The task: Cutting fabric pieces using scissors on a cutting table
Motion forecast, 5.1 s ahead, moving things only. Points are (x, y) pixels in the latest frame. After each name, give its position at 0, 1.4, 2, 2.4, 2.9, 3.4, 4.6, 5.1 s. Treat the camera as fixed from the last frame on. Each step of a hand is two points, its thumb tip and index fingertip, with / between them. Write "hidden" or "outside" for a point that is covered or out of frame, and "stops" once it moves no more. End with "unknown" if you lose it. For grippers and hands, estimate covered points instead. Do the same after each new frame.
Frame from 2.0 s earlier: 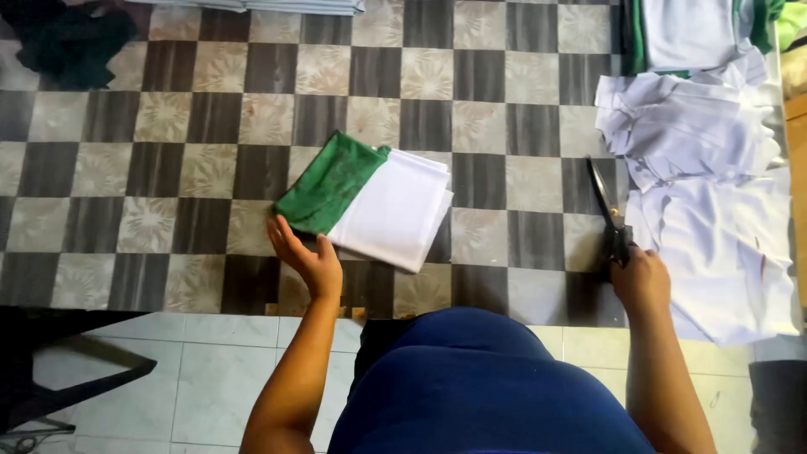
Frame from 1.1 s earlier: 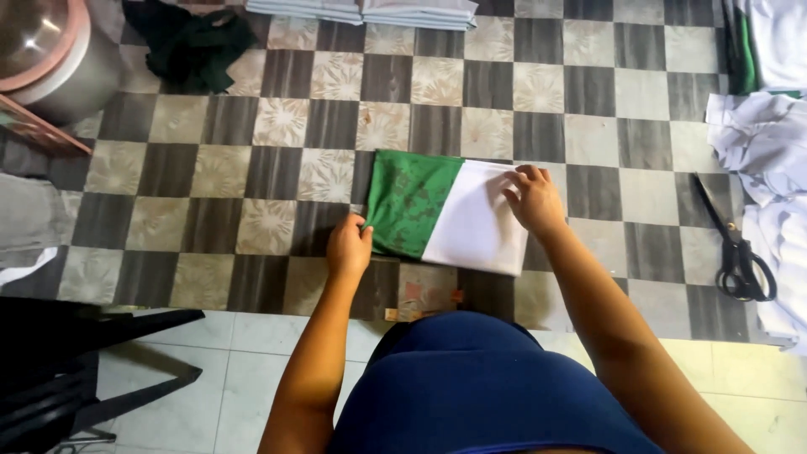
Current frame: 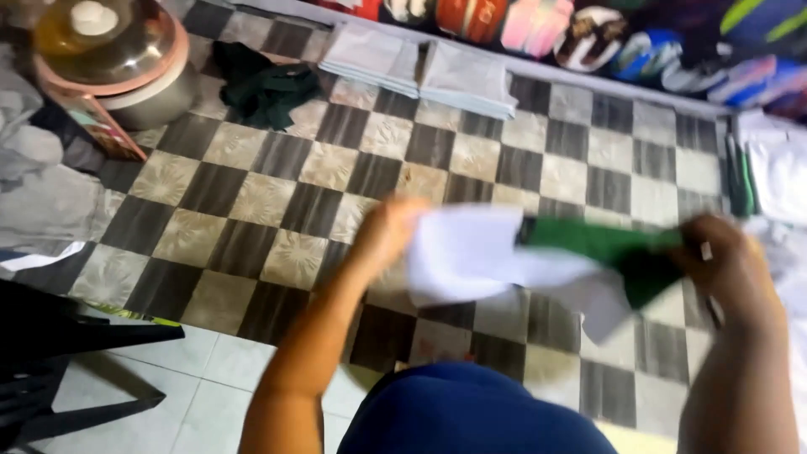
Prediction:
white fabric with green printed panel: (542, 261) (423, 229) (412, 228) (405, 241) (406, 247) (454, 204) (538, 198) (505, 226)
left hand: (416, 221)/(434, 211) (439, 287)/(443, 279) (471, 237)/(463, 237) (426, 238)/(423, 242) (411, 250)/(411, 251) (312, 201)/(319, 195) (256, 135)/(274, 122) (358, 318)/(367, 314)
right hand: (670, 250)/(687, 243) (531, 263)/(536, 261) (481, 287)/(489, 292) (451, 303)/(453, 300) (417, 232)/(415, 232) (596, 214)/(599, 211) unknown

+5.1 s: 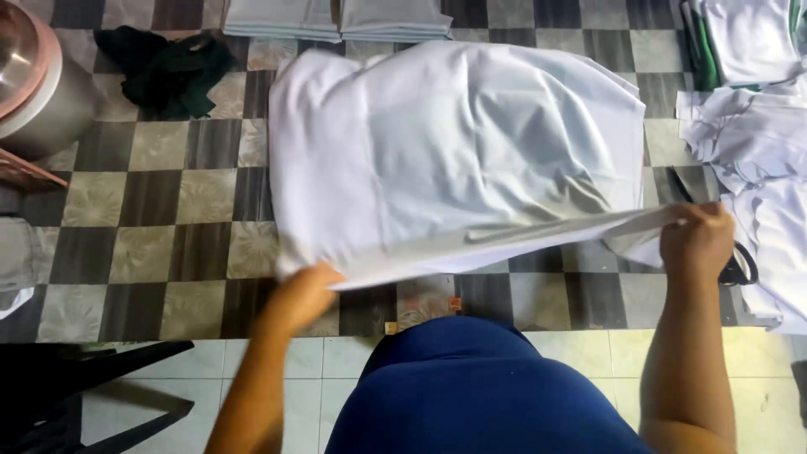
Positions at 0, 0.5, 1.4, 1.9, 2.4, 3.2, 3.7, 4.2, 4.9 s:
white fabric with green printed panel: (460, 164) (436, 230) (521, 297) (463, 62) (458, 166) (448, 178) (447, 190) (450, 193) (448, 184)
left hand: (331, 295)/(341, 289) (482, 260)/(489, 224) (252, 359)/(264, 320) outside (184, 264)/(222, 226) (283, 309)/(283, 299) (254, 319)/(265, 304) (274, 323)/(274, 318) (284, 250)/(286, 237)
right hand: (671, 219)/(664, 209) (519, 252)/(498, 232) unknown

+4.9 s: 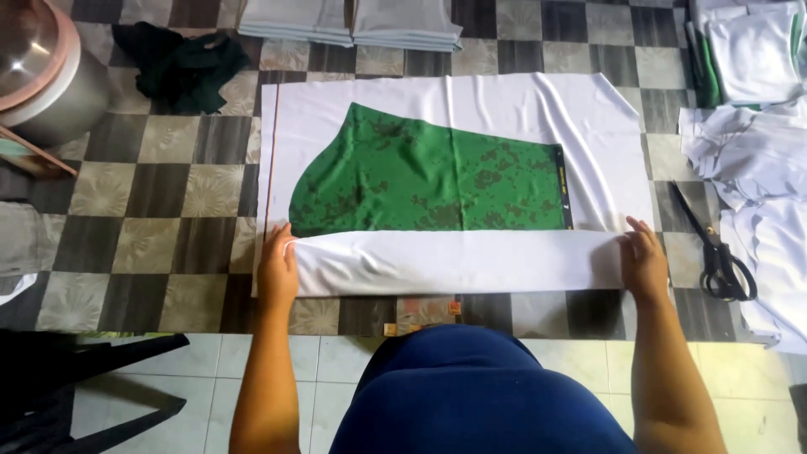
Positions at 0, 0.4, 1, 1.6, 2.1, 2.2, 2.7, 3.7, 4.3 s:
left hand: (289, 244)/(291, 232) (292, 247)/(295, 239) (281, 261)/(284, 252) (281, 260)/(286, 254) (281, 261)/(284, 252) (281, 261)/(284, 251) (282, 261)/(283, 249) (280, 261)/(281, 249) (278, 262)/(284, 257)
right hand: (624, 239)/(624, 232) (619, 248)/(621, 227) (619, 256)/(619, 245) (619, 254)/(621, 240) (619, 255)/(619, 246) (619, 255)/(619, 248) (619, 256)/(624, 233) stops

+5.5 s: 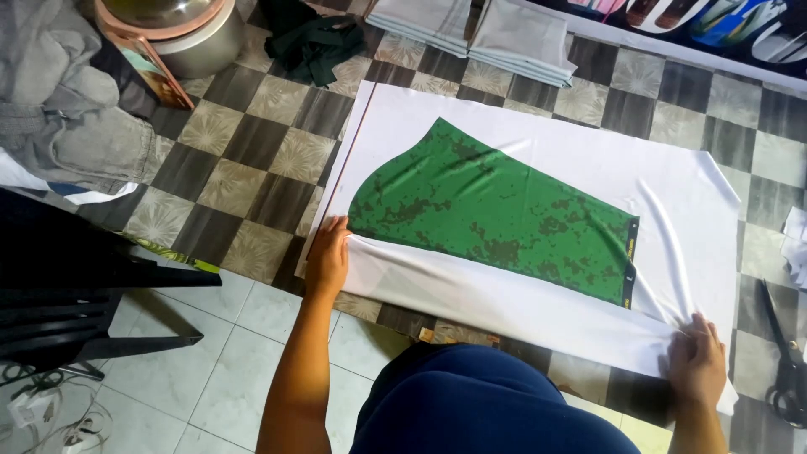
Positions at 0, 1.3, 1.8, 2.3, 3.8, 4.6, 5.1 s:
white fabric with green printed panel: (523, 228) (497, 212) (506, 219) (501, 213) (523, 220) (520, 188) (529, 177)
left hand: (344, 238)/(350, 234) (351, 251)/(353, 250) (349, 257)/(350, 254) (348, 256)/(348, 252) (274, 199)/(272, 184) (367, 105)/(369, 100) (373, 82)/(373, 77)

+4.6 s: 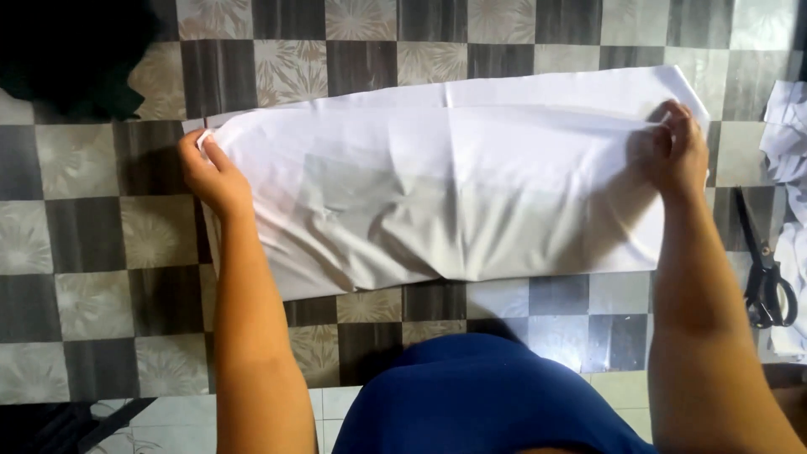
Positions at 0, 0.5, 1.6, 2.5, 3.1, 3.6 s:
white fabric with green printed panel: (451, 187) (459, 179) (461, 173) (455, 183) (464, 183) (472, 183)
left hand: (205, 143)/(204, 133) (192, 111)/(189, 102) (218, 84)/(217, 72) (278, 215)/(250, 181) (240, 296)/(241, 281) (229, 293)/(236, 292)
right hand: (665, 129)/(671, 107) (691, 125)/(688, 117) (687, 101)/(692, 101) (655, 187)/(685, 159) (679, 275)/(677, 252) (696, 275)/(689, 272)

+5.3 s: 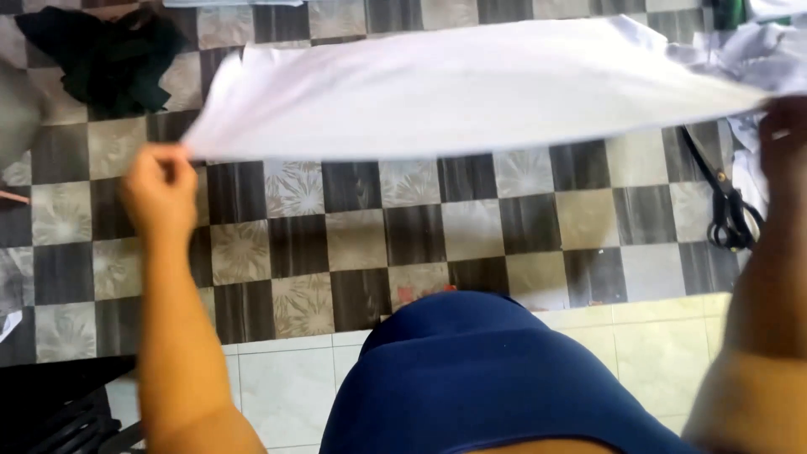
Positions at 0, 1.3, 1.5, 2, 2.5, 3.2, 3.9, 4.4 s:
white fabric with green printed panel: (467, 95) (454, 176) (454, 176) (456, 182) (454, 177) (450, 176) (456, 171) (456, 166)
left hand: (178, 158)/(180, 156) (228, 230)/(231, 218) (239, 172)/(243, 159) (248, 122)/(246, 104) (244, 114)/(244, 106) (247, 115)/(244, 106) (238, 111)/(240, 101) (250, 108)/(239, 85)
right hand: (772, 119)/(768, 101) (697, 198)/(686, 185) (687, 146)/(674, 131) (656, 100)/(656, 84) (661, 100)/(660, 94) (662, 94)/(671, 91) (693, 87)/(698, 85) (683, 84)/(693, 74)

